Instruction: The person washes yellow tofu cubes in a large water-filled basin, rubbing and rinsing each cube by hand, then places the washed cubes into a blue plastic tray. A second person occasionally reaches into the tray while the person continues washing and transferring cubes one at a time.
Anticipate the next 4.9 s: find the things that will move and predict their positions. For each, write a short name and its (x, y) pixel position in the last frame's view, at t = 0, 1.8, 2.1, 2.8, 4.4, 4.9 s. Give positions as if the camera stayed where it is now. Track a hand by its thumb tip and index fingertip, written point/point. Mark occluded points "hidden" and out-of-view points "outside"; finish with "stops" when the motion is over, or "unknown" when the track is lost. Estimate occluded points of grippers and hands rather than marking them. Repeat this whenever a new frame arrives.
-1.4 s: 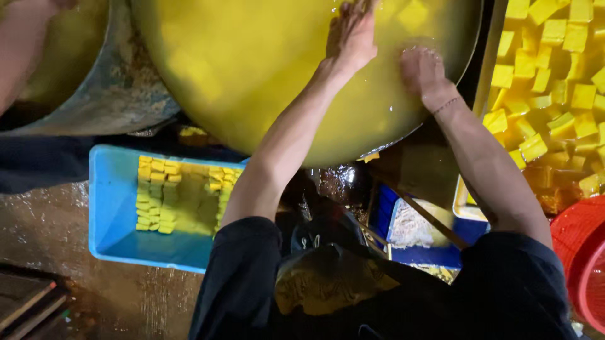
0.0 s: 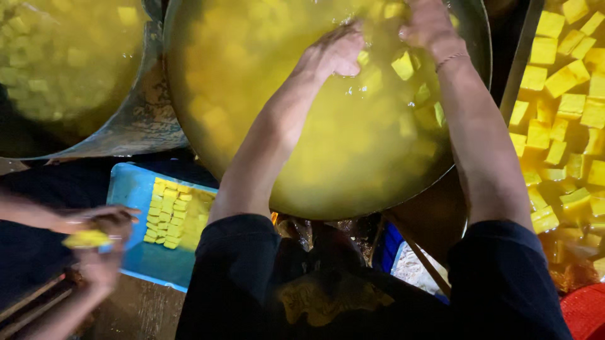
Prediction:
stack of yellow tofu cubes: (363, 58) (320, 59) (301, 66) (193, 160) (222, 236) hidden
left hand: (352, 50)/(365, 27) (294, 45)/(307, 36) (277, 56)/(288, 39) (174, 163)/(175, 149) (214, 230)/(214, 228) (230, 210)/(227, 209)

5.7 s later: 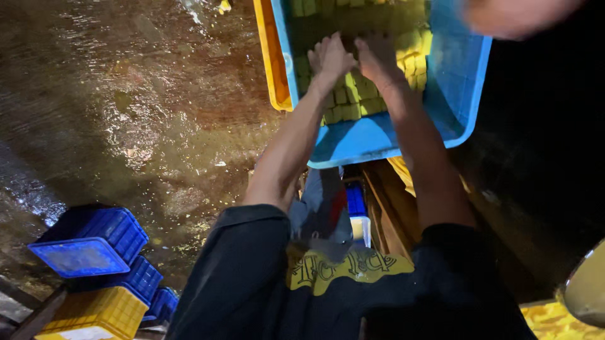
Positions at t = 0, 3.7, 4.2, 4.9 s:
left hand: (354, 57)/(340, 35) (339, 75)/(339, 69) (363, 72)/(370, 47) (562, 229)/(593, 233)
right hand: (348, 45)/(340, 31) (379, 52)/(381, 36) (420, 132)/(427, 117) (601, 288)/outside

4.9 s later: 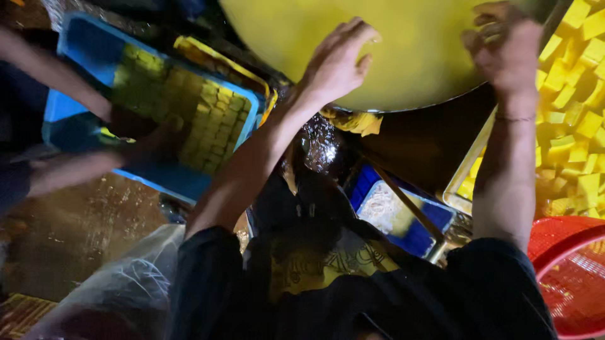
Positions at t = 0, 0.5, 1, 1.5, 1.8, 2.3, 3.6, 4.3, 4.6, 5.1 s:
stack of yellow tofu cubes: hidden hidden hidden outside outside outside hidden (183, 29) (189, 32) (216, 51)
handful of yellow tofu cubes: hidden hidden hidden hidden hidden hidden hidden outside outside (232, 38)
left hand: (364, 57)/(373, 36) (395, 23)/(407, 0) outside outside outside outside unknown
right hand: (474, 36)/(479, 18) (454, 6)/(456, 7) outside (456, 3)/outside outside outside outside outside outside (223, 38)/(220, 22)

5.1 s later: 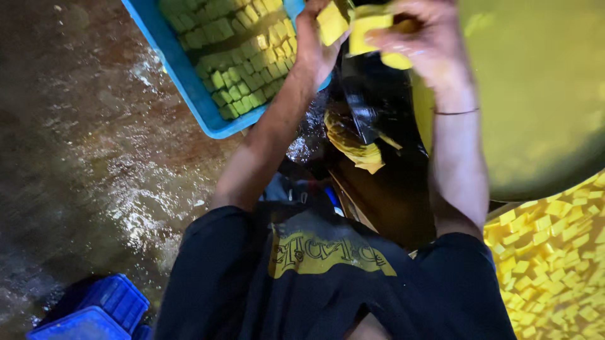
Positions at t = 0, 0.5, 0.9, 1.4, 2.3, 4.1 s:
stack of yellow tofu cubes: (332, 22) (305, 63) hidden hidden hidden hidden
handful of yellow tofu cubes: (380, 38) (280, 70) (253, 47) hidden hidden hidden
left hand: (318, 3)/outside (288, 47)/(299, 41) (239, 48)/(223, 41) (235, 67)/(234, 67) (231, 61)/(217, 54) outside
right hand: (374, 31)/(383, 18) (278, 73)/(285, 30) (251, 44)/(249, 38) (201, 56)/(216, 49) (281, 77)/(281, 69) unknown

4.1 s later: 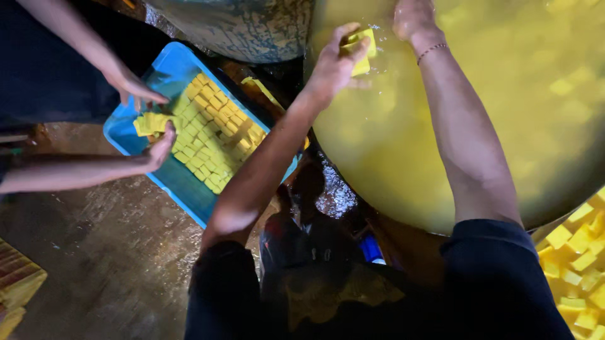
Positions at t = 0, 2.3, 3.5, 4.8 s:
stack of yellow tofu cubes: (359, 50) hidden (274, 134) hidden

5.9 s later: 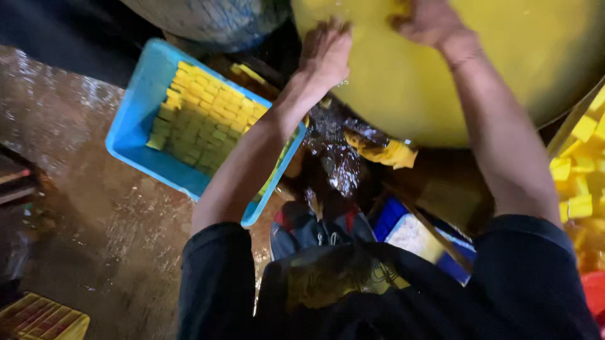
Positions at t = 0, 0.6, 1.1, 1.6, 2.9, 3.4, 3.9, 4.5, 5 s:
stack of yellow tofu cubes: hidden (349, 10) (346, 5) outside hidden hidden hidden (288, 99) (270, 152)
handful of yellow tofu cubes: hidden hidden hidden hidden hidden hidden outside (296, 98) (256, 163)
left hand: (339, 53)/(346, 28) (341, 20)/outside (337, 8)/outside outside unknown
right hand: (377, 22)/outside outside unknown

